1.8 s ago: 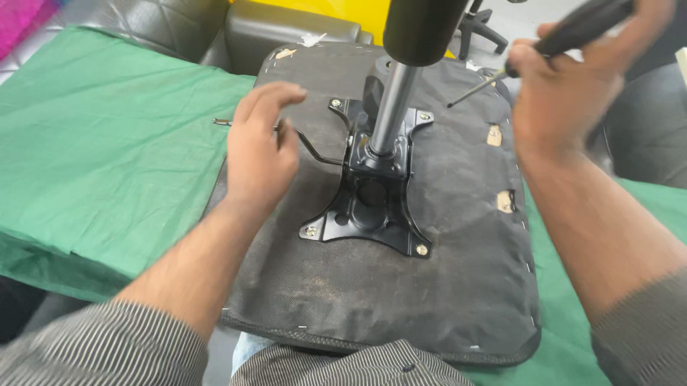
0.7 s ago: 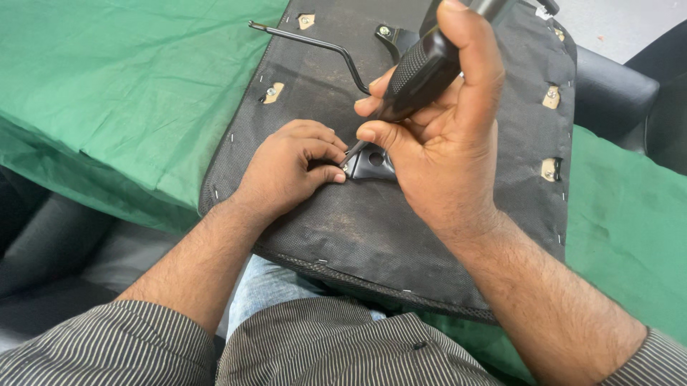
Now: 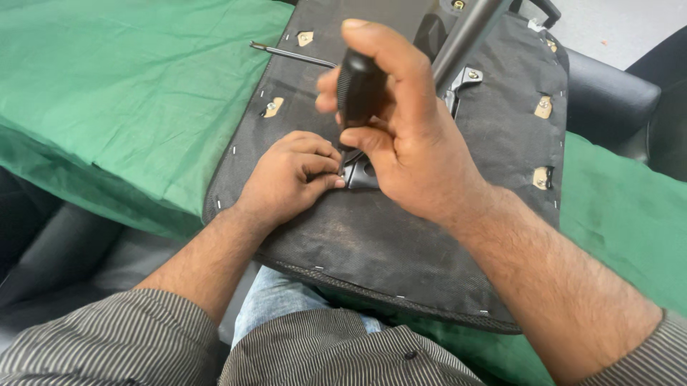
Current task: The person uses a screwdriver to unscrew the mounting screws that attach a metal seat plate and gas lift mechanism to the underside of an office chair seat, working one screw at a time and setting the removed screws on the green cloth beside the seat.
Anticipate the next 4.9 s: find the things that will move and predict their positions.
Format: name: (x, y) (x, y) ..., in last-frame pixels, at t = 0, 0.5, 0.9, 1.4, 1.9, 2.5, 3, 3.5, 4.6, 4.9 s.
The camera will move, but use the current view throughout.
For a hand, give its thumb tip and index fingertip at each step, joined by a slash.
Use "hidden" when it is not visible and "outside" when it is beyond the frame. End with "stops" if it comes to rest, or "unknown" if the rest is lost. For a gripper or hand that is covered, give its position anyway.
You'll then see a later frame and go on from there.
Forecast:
black-handled screwdriver: (357, 94) (360, 90) (355, 102) (355, 101) (361, 99) (342, 109) (340, 112) (522, 115) (609, 187) (614, 174)
left hand: (341, 184)/(336, 171) (342, 186)/(338, 172) (340, 187)/(338, 172) (341, 191)/(337, 178) (342, 191)/(338, 177) (341, 192)/(336, 180) (340, 192)/(338, 179) (376, 188)/(376, 170) (442, 221)/(437, 202) (444, 218)/(438, 201)
right hand: (343, 132)/(363, 48) (319, 132)/(371, 49) (327, 138)/(352, 47) (335, 143)/(358, 50) (338, 134)/(353, 43) (331, 141)/(324, 54) (331, 149)/(330, 61) (461, 150)/(587, 58) (559, 183)/outside (562, 180)/outside

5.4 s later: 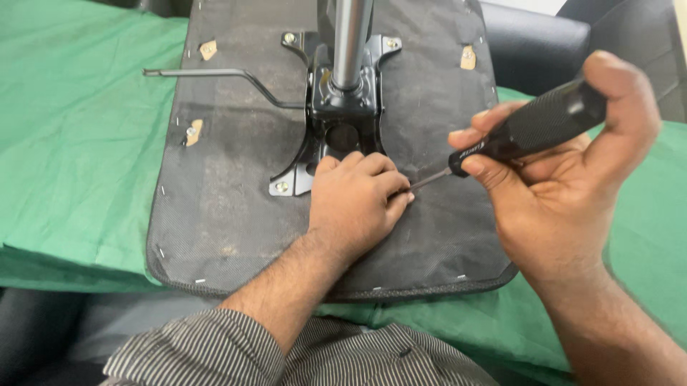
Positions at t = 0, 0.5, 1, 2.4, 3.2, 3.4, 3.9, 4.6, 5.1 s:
black-handled screwdriver: (515, 135) (485, 162) (474, 124) (445, 129) (468, 122) (459, 127) (464, 123) (466, 121) (435, 139)
left hand: (409, 199)/(401, 190) (408, 199)/(398, 192) (407, 204)/(397, 193) (399, 202)/(385, 198) (402, 201)/(393, 194) stops
right hand: (471, 152)/(583, 84) (441, 191)/(524, 123) (446, 153)/(521, 55) (409, 186)/(395, 180) (416, 184)/(406, 174) (413, 184)/(408, 180) (415, 184)/(405, 176) (415, 186)/(407, 176) (399, 190)/(405, 179)

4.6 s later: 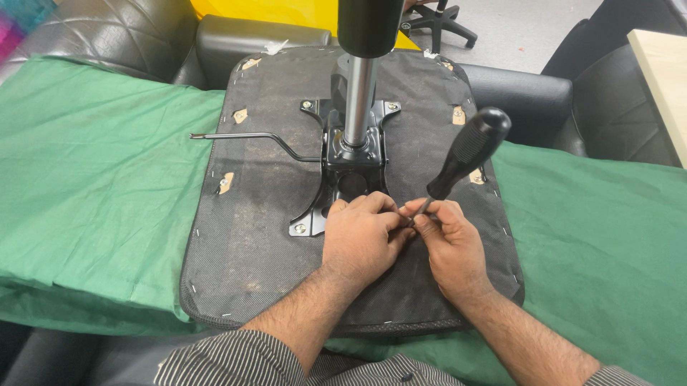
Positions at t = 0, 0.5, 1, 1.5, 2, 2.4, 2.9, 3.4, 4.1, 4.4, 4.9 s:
black-handled screwdriver: (459, 162) (434, 178) (470, 165) (462, 166) (445, 162) (463, 165) (462, 161) (448, 159) (459, 158) (467, 158) (452, 164)
right hand: (419, 219)/(412, 211) (404, 224)/(410, 214) (423, 214)/(412, 209) (413, 217)/(414, 209) (408, 215)/(417, 213) (416, 215)/(411, 210) (414, 216)/(409, 207) (411, 215)/(414, 209) (415, 215)/(409, 205) (414, 212)/(416, 208) (408, 217)/(410, 211)

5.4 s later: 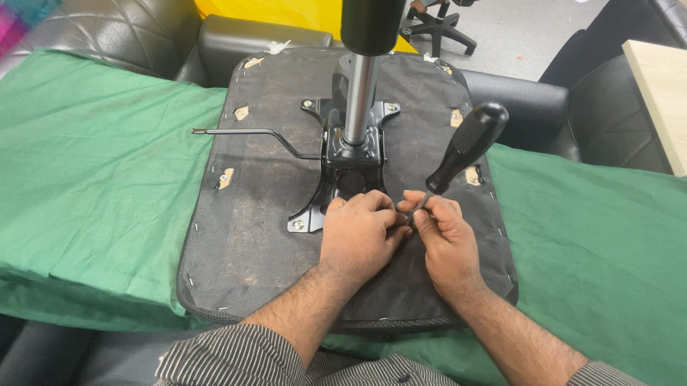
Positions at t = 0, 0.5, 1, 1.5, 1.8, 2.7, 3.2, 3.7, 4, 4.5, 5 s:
black-handled screwdriver: (457, 159) (451, 160) (468, 157) (466, 159) (466, 160) (440, 149) (466, 162) (467, 153) (480, 162) (459, 159) (472, 166)

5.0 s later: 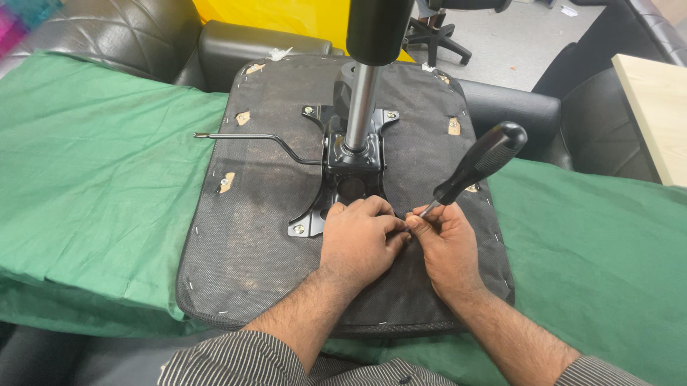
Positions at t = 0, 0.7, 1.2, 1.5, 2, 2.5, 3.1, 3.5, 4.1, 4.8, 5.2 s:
black-handled screwdriver: (470, 172) (472, 167) (451, 171) (451, 163) (459, 173) (452, 169) (467, 163) (476, 172) (454, 169) (452, 173) (457, 163)

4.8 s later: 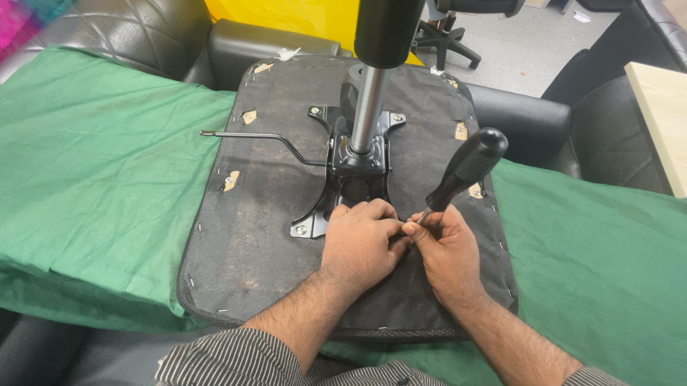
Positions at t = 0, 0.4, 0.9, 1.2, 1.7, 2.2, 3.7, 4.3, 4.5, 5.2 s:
black-handled screwdriver: (458, 177) (463, 167) (471, 179) (468, 170) (464, 181) (458, 180) (464, 182) (466, 178) (464, 179) (472, 181)

